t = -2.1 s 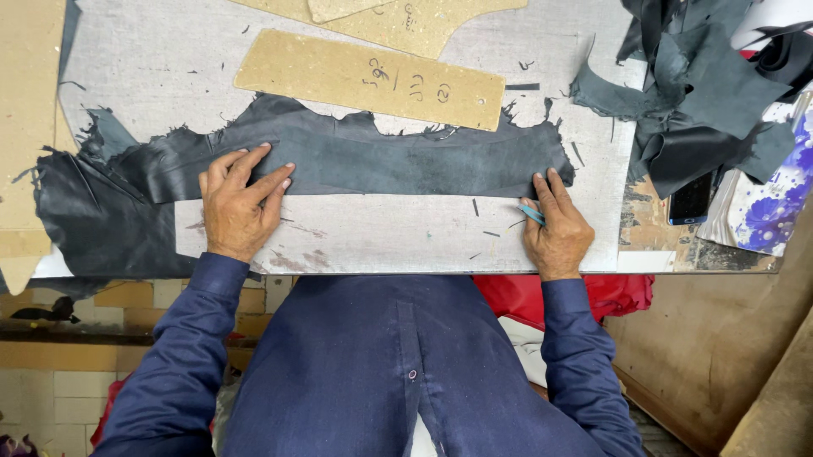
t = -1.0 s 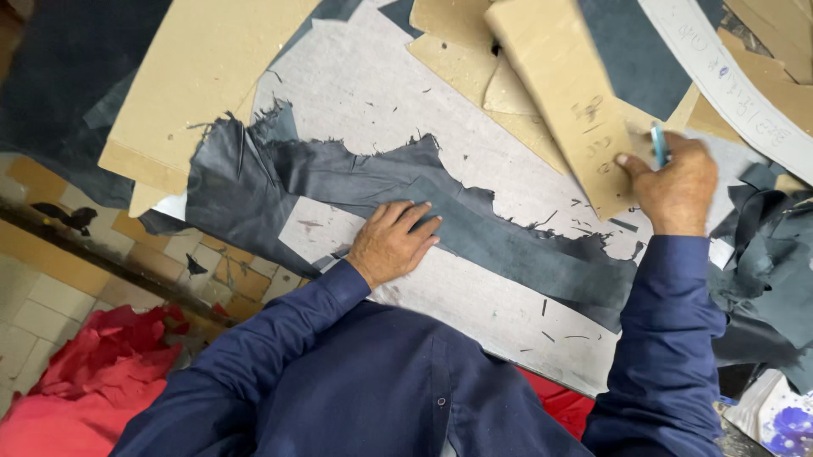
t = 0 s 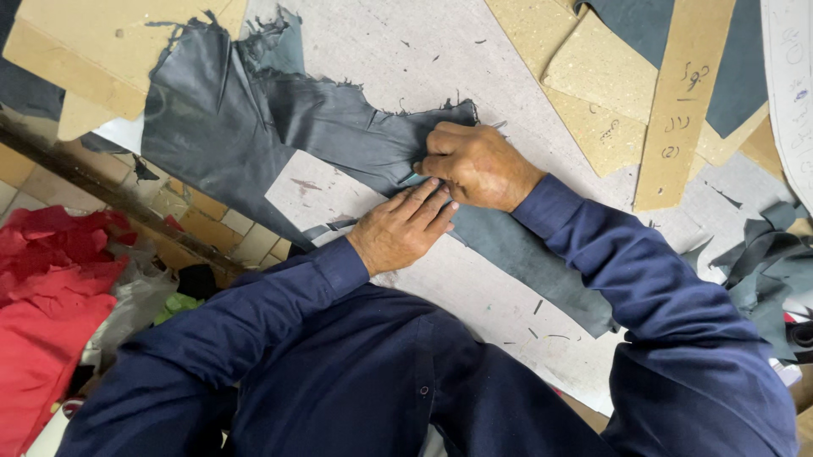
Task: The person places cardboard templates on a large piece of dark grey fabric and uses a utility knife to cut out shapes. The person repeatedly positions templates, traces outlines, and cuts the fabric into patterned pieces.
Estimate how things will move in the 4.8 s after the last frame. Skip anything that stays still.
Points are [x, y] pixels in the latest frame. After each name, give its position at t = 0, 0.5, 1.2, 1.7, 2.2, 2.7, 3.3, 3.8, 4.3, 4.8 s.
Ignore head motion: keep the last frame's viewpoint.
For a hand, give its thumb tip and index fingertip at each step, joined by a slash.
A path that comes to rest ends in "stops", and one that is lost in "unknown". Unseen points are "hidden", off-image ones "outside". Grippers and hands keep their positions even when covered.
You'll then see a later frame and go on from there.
blue utility knife: [414, 176] [513, 156] [465, 176] [519, 237] [548, 261] [589, 284] [679, 319] [631, 327] [593, 386] [555, 358]
left hand: [451, 229]/[451, 203] [450, 235]/[452, 208] [442, 231]/[455, 182] [461, 235]/[457, 183] [514, 325]/[520, 304] [524, 328]/[538, 302] [543, 325]/[545, 309] [597, 313]/[601, 306] [604, 315]/[605, 305] [484, 242]/[508, 240]
right hand: [445, 184]/[425, 170] [517, 169]/[518, 151] [479, 196]/[476, 181] [526, 249]/[524, 240] [556, 280]/[553, 264] [594, 297]/[590, 287] [682, 339]/[677, 323] [623, 333]/[639, 323] [593, 384]/[602, 368] [551, 363]/[558, 347]

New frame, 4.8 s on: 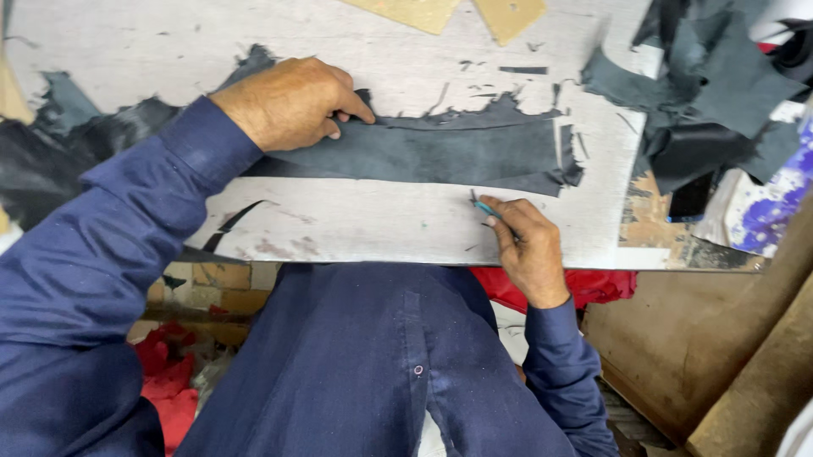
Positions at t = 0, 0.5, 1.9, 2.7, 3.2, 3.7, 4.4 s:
blue utility knife: [489, 211] [244, 164] [482, 182] [550, 166] [611, 130] [564, 128] [437, 160]
large ragged dark grey fabric: [76, 150] [76, 150] [76, 150] [76, 150] [76, 150] [100, 157] [82, 149]
curved grey fabric strip: [406, 152] [406, 152] [406, 152] [406, 152] [406, 152] [408, 146] [338, 144]
left hand: [338, 138]/[366, 123] [241, 140]/[268, 118] [402, 174]/[417, 169] [460, 184]/[467, 155] [458, 184]/[467, 155] [281, 152]/[259, 99] [264, 159]/[243, 103]
right hand: [490, 219]/[484, 198] [266, 175]/[245, 161] [489, 186]/[486, 183] [575, 169]/[557, 165] [619, 145]/[619, 127] [521, 149]/[560, 136] [402, 161]/[420, 153]

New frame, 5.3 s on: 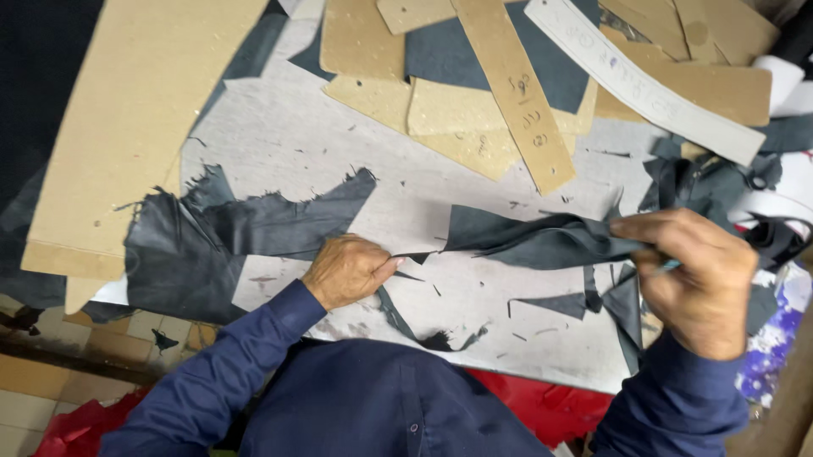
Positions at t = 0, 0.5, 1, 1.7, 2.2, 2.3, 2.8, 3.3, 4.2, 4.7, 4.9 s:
blue utility knife: [668, 264] outside outside [505, 342] [687, 361] [736, 360] [681, 336] [557, 338] [269, 223] [565, 284] [581, 285]
large ragged dark grey fabric: [229, 235] [223, 231] [223, 216] [301, 238] [301, 238] [301, 238] [301, 238] [301, 238] [226, 245] [367, 187] [398, 211]
curved grey fabric strip: [540, 239] outside outside hidden hidden hidden hidden hidden hidden hidden hidden
bunch of small dark fabric scraps: [426, 333] [380, 243] [374, 235] [414, 328] [547, 307] [587, 305] [566, 306] [504, 336] hidden hidden hidden
left hand: [398, 262]/[368, 273] [371, 254]/[356, 252] [371, 249]/[355, 243] [413, 298]/[408, 288] [547, 312]/[559, 283] [540, 335]/[556, 303] [544, 312]/[550, 280] [492, 332]/[514, 294] [165, 272]/[141, 268] [294, 164]/[275, 155] [346, 188]/[339, 177]
right hand: [659, 249]/[644, 235] outside outside [481, 351]/[473, 328] [613, 321]/[617, 316] [637, 313]/[634, 306] [570, 327]/[608, 288] [510, 332]/[513, 315] [288, 230]/[293, 201] [538, 259]/[556, 261] [550, 281]/[570, 268]

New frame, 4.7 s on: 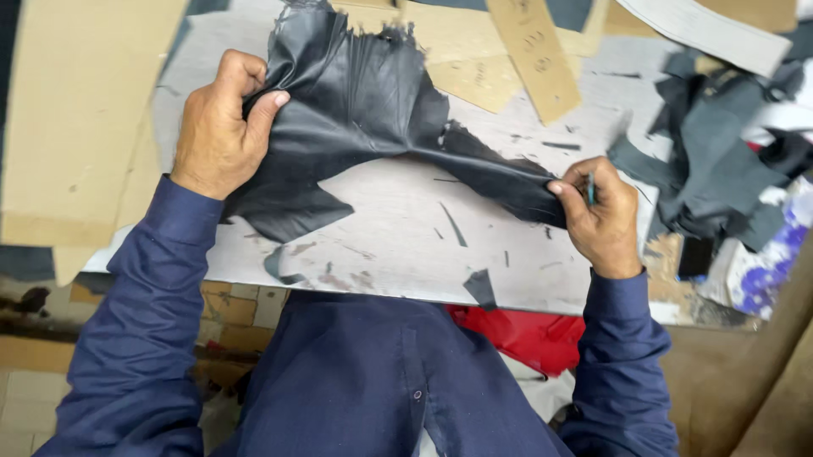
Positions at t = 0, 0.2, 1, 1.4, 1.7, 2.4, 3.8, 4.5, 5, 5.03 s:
blue utility knife: [591, 189] [583, 200] [583, 211] [609, 251] [608, 290] [593, 184] stops
large ragged dark grey fabric: [362, 114] [397, 145] [430, 159] [405, 160] [401, 225] [431, 173] [516, 150] [490, 151] [463, 250] [458, 233]
left hand: [279, 93]/[256, 82] [339, 124]/[330, 112] [452, 172]/[441, 123] [455, 177]/[445, 167] [430, 234]/[418, 231] [437, 156]/[421, 156] [401, 117]/[370, 75] [400, 153]/[387, 151] [361, 207]/[363, 184] [359, 195]/[358, 172]
right hand: [551, 184]/[569, 184] [560, 210]/[581, 195] [540, 205]/[563, 197] [554, 242]/[568, 239] [563, 282]/[572, 269] [479, 238]/[548, 182] [623, 257]/[636, 247] [570, 152]/[584, 147] [603, 232]/[615, 219] [596, 221]/[606, 209]

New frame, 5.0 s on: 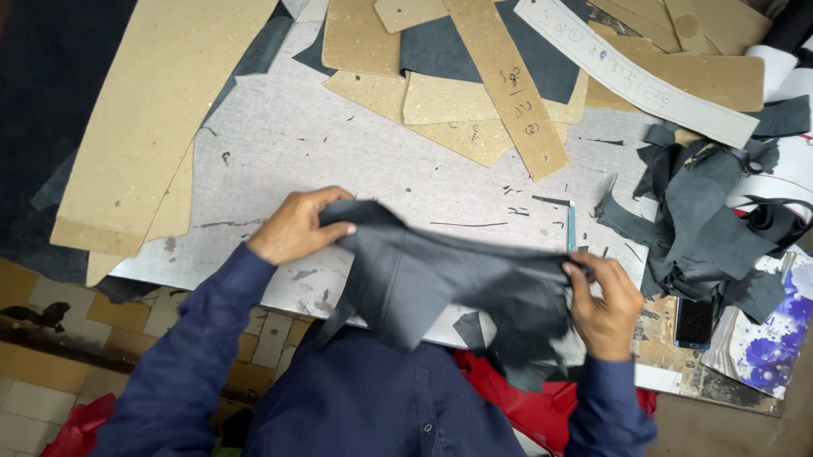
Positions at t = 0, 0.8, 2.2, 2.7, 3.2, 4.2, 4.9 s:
large ragged dark grey fabric: [438, 273] [446, 234] [418, 227] [416, 233] [422, 231] [430, 244] [430, 244]
long straight cardboard template with writing: [508, 79] [508, 79] [508, 79] [508, 79] [508, 79] [499, 73] [522, 65]
pale cardboard template: [455, 102] [455, 102] [455, 102] [455, 102] [455, 102] [455, 102] [470, 86]
left hand: [350, 230]/[352, 211] [341, 170]/[337, 165] [436, 337]/[462, 271] [434, 346]/[465, 280] [442, 347]/[482, 282] [423, 114]/[402, 81] [445, 61]/[440, 51]
right hand: [572, 271]/[580, 260] [351, 315]/[370, 228] [487, 235]/[501, 222] [485, 236]/[496, 232] [494, 219]/[509, 213] [516, 155]/[550, 127] [536, 153]/[571, 102]

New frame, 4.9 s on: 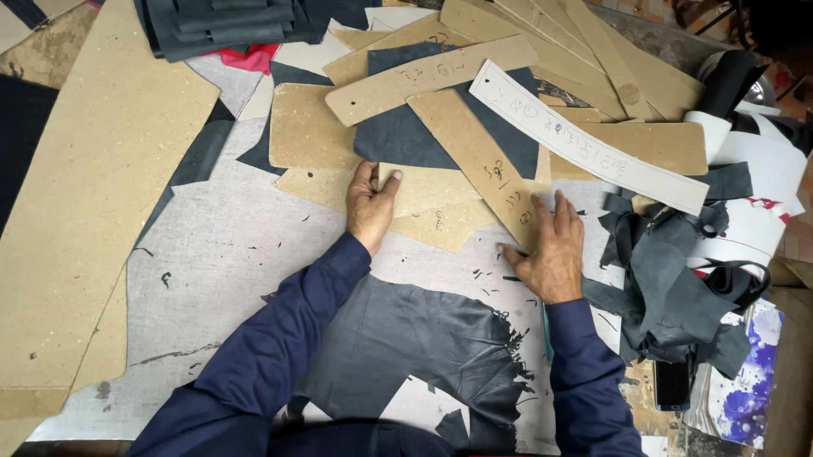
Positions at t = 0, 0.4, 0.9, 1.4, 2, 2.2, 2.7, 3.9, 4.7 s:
long straight cardboard template with writing: [483, 165] [511, 176] [534, 170] [515, 160] [519, 143] [515, 166] [534, 257] [540, 364] [540, 364]
small cardboard template with pointed corners: hidden hidden hidden [409, 153] [399, 112] [396, 140] [236, 238] [379, 352] [377, 336]
wide rounded cardboard template: [318, 129] [318, 129] [369, 112] [361, 52] [453, 38] [374, 77] hidden hidden hidden
pale cardboard template: [432, 188] [471, 181] [549, 182] [487, 175] [526, 143] [509, 156] [446, 217] hidden [433, 252]
dark grey fabric panel: [426, 127] [451, 131] [502, 122] [468, 120] [496, 87] [476, 108] hidden hidden hidden
narrow curved cardboard template: [432, 75] [448, 72] [491, 52] [467, 54] [483, 32] [474, 55] hidden hidden hidden
left hand: [403, 167]/[397, 155] [370, 166]/[343, 146] [311, 143]/[308, 131] [382, 77]/[408, 84] [402, 161]/[354, 106] [388, 133]/[369, 96] [190, 230]/[188, 212] [338, 443]/[324, 399] [309, 417]/[286, 390]
right hand: [505, 247]/[535, 199] [470, 174]/[476, 128] [512, 166]/[515, 153] [484, 168]/[502, 129] [518, 136]/[523, 116] [513, 157]/[512, 129] [488, 231]/[485, 206] [433, 398]/[433, 368] [400, 418]/[390, 407]

